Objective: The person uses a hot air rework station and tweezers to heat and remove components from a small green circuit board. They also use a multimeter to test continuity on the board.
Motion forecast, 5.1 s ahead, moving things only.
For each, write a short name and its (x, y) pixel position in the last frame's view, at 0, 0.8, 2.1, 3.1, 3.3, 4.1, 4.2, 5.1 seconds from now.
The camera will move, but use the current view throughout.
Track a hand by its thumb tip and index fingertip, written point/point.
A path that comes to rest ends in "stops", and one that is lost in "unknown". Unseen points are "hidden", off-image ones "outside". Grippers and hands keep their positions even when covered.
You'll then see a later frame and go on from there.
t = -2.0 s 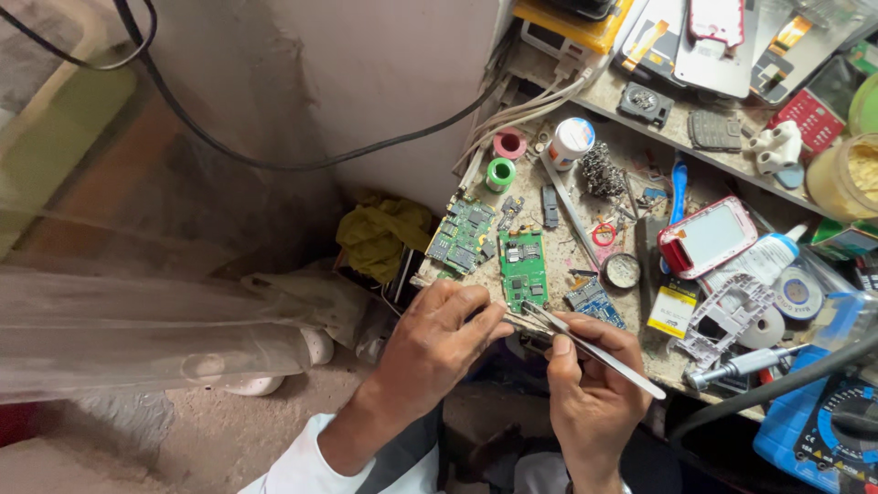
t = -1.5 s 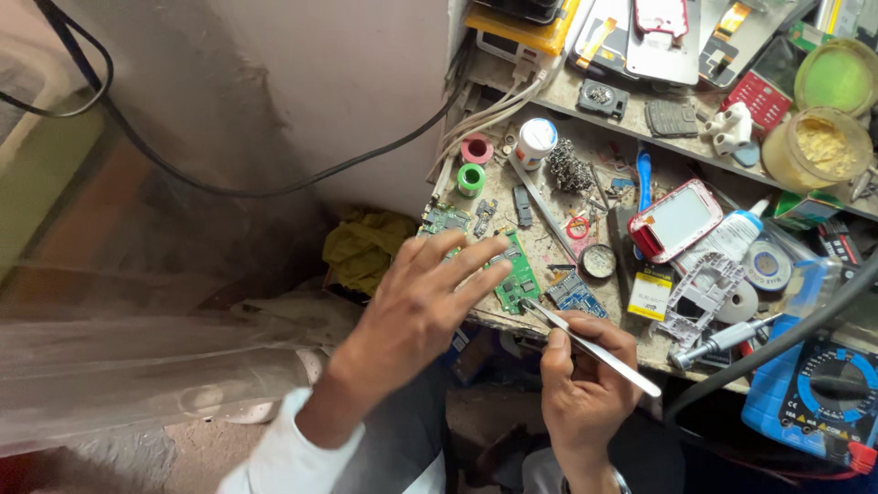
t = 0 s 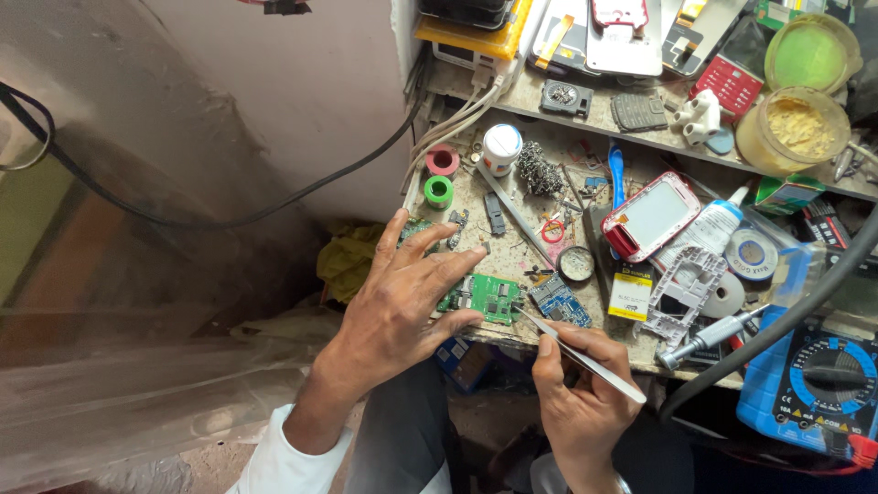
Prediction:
metal tweezers: (580, 355) (573, 352) (566, 362) (564, 361) (563, 361) (564, 361) (563, 361) (592, 401)
left hand: (481, 321)/(483, 247) (478, 321)/(478, 240) (469, 329)/(463, 257) (469, 328)/(463, 256) (469, 327)/(463, 256) (468, 329)/(466, 255) (470, 329)/(465, 255) (451, 334)/(463, 303)
right hand: (548, 341)/(567, 330) (540, 335)/(557, 326) (532, 345)/(550, 337) (529, 344)/(547, 335) (531, 343)/(548, 334) (529, 343)/(546, 334) (528, 344)/(546, 335) (556, 386)/(577, 372)

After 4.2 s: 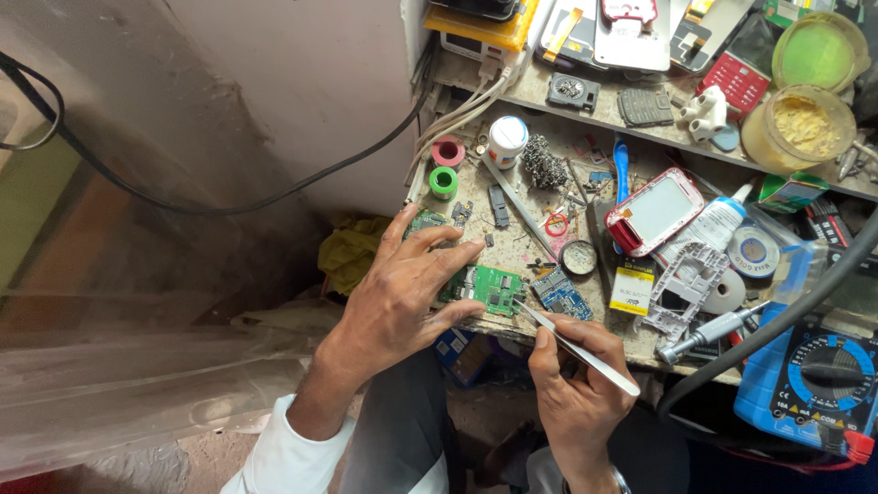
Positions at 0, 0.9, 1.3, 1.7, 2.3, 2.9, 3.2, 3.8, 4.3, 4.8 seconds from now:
metal tweezers: (578, 349) (608, 388) (627, 376) (602, 378) (495, 394) (407, 402) (403, 379) (422, 312) (425, 310) (431, 312)
left hand: (484, 316)/(481, 241) (467, 320)/(479, 289) (458, 301)/(503, 280) (468, 331)/(487, 311) (498, 424)/(495, 400) (441, 409)/(436, 389) (436, 383)/(434, 362) (465, 315)/(454, 301) stops
right hand: (542, 332)/(560, 323) (570, 373)/(592, 360) (592, 367)/(613, 356) (566, 371)/(587, 351) (498, 420)/(507, 389) (506, 309)/(505, 294) (509, 309)/(508, 298) (537, 337)/(545, 331) stops

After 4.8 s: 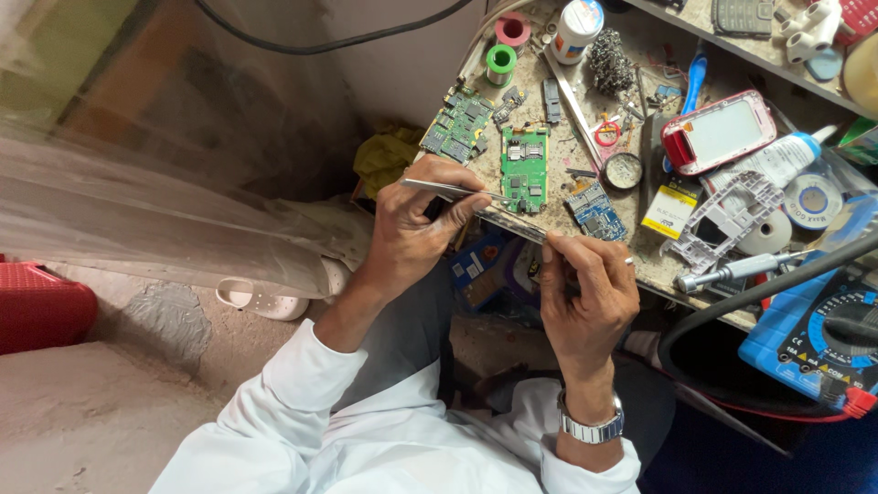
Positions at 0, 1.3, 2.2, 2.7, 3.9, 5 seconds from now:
metal tweezers: (456, 192) (693, 217) (697, 227) (563, 262) (550, 258) (506, 284)
left hand: (489, 201)/(480, 186) (591, 255)/(593, 222) (573, 236)/(566, 208) (488, 222)/(492, 195) (488, 229)/(498, 195) (492, 270)/(506, 234)
right hand: (546, 241)/(554, 234) (662, 192)/(679, 179) (679, 209)/(681, 196) (547, 245)/(557, 232) (531, 243)/(541, 225) (490, 275)/(504, 261)

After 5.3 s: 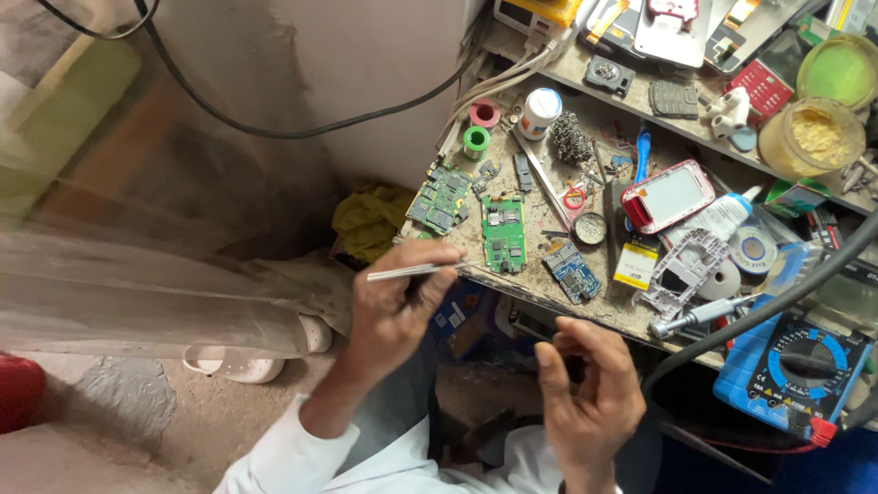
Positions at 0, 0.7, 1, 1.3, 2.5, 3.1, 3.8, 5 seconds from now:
metal tweezers: (418, 269) (445, 213) (440, 216) (452, 229) (480, 227) (452, 215) (448, 208) (451, 207)
left hand: (458, 278)/(454, 259) (459, 233)/(454, 213) (458, 234)/(455, 215) (472, 244)/(467, 222) (490, 244)/(493, 228) (465, 237)/(473, 221) (458, 228)/(465, 213) (462, 227)/(466, 213)
right hand: (541, 348)/(577, 323) (567, 348)/(586, 330) (502, 266)/(517, 259) (527, 259)/(534, 245) (563, 326)/(579, 317) outside outside outside

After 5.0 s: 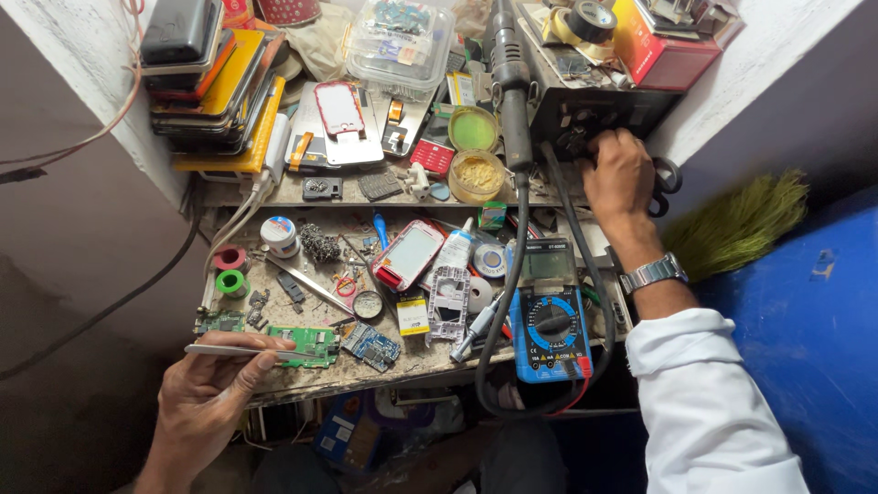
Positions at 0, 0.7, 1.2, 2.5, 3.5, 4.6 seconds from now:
metal tweezers: (247, 351) (221, 357) (422, 379) (216, 352) (272, 357) (275, 357)
gray hot air gun: (512, 82) (515, 79) (480, 132) (505, 320) (373, 261) (378, 264)
left hand: (267, 363)/(266, 348) (248, 356)/(261, 345) (439, 380)/(449, 349) (209, 341)/(267, 334) (294, 361)/(280, 353) (295, 360)/(284, 353)
right hand: (580, 157)/(592, 144) (522, 146)/(545, 141) (533, 268)/(554, 241) (614, 331)/(556, 317) (374, 253)/(404, 230) (380, 257)/(402, 235)

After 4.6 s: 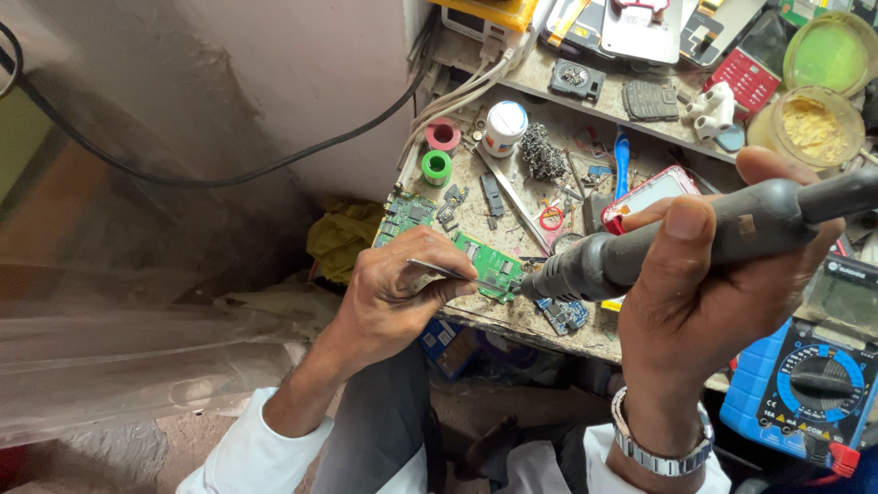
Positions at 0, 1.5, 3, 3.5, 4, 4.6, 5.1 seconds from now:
right hand: (687, 231)/(702, 201) (686, 225)/(695, 209) (689, 228)/(685, 215) (690, 228)/(689, 214) (687, 226)/(711, 200) (693, 230)/(731, 198) (713, 239)/(760, 200)

